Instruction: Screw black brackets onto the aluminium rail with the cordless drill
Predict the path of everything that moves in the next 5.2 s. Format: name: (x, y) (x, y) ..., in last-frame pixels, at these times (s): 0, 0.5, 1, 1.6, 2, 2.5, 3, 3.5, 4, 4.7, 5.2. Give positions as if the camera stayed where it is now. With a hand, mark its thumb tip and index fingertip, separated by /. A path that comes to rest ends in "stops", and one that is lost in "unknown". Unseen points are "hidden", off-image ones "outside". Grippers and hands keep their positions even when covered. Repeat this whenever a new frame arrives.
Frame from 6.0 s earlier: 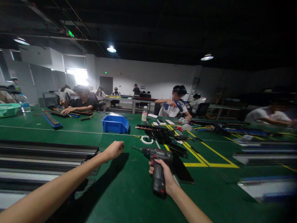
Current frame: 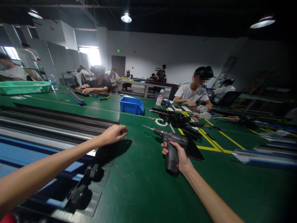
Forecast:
black and red cordless drill: (172, 147) (165, 150) (163, 151) (164, 152) (164, 151) (164, 151) (152, 133) (149, 133) (149, 134) (150, 135) (151, 141)
left hand: (125, 134)/(125, 133) (127, 141)/(125, 135) (126, 137)/(126, 136) (126, 137)/(128, 136) (125, 137)/(127, 137) (126, 137)/(128, 132) (118, 124)/(115, 124) (119, 128)/(116, 129) (118, 128)/(116, 129) (119, 127)/(115, 131) (119, 127)/(114, 131)
right hand: (170, 141)/(166, 144) (164, 143)/(156, 152) (163, 144)/(157, 154) (163, 144)/(158, 154) (163, 144)/(157, 155) (164, 144)/(156, 153) (152, 127)/(146, 130) (148, 127)/(144, 129) (147, 128)/(144, 131) (151, 129)/(146, 132) (149, 135)/(145, 139)

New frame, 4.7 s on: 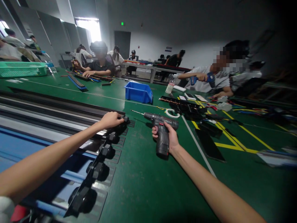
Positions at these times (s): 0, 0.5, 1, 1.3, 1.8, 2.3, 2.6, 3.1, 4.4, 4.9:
black and red cordless drill: (162, 131) (164, 138) (161, 136) (161, 136) (161, 136) (160, 135) (161, 135) (161, 134) (158, 135) (163, 133)
left hand: (126, 119)/(120, 122) (125, 119)/(119, 123) (124, 119)/(119, 123) (124, 119)/(118, 123) (125, 119)/(116, 122) (125, 118)/(116, 122) (125, 119)/(116, 122) (125, 118)/(116, 123) (126, 118)/(117, 123) (118, 112)/(112, 118)
right hand: (164, 123)/(158, 126) (162, 131)/(157, 135) (159, 129)/(155, 134) (159, 129)/(154, 134) (159, 129)/(155, 135) (155, 129)/(153, 134) (155, 129)/(153, 134) (155, 129)/(153, 134) (155, 127)/(150, 132) (165, 125)/(157, 126)

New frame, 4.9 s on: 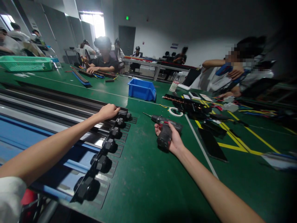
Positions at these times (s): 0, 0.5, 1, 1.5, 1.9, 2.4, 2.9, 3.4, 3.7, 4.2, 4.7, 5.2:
right hand: (168, 122)/(159, 123) (161, 129)/(165, 143) (123, 121)/(129, 112) (118, 124)/(122, 113) (161, 120)/(164, 109) (206, 144)/(217, 140) (216, 151)/(219, 145) (216, 151)/(218, 145) (217, 151)/(219, 145) (216, 152)/(217, 144) (218, 151)/(218, 145) (223, 149)/(221, 146)

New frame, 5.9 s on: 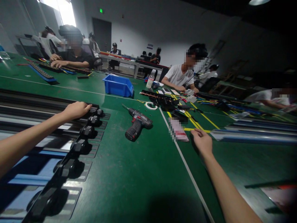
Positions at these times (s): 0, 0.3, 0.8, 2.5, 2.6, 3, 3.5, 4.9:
right hand: (193, 131)/(194, 130) (195, 128)/(197, 123) outside/(11, 215) unknown

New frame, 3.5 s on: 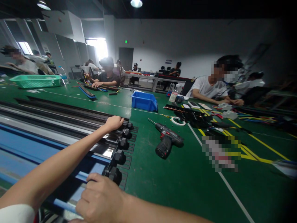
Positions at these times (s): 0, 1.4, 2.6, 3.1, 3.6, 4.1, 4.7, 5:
black end bracket with cable gland: hidden (152, 170) (180, 122) (182, 124) (184, 124) (182, 125) stops
right hand: outside/(85, 208) (144, 169)/(142, 163) (180, 119)/(180, 118) (181, 123)/(182, 120) (181, 123)/(183, 121) (181, 123)/(181, 121) (179, 124)/(179, 122) (179, 125)/(179, 122)

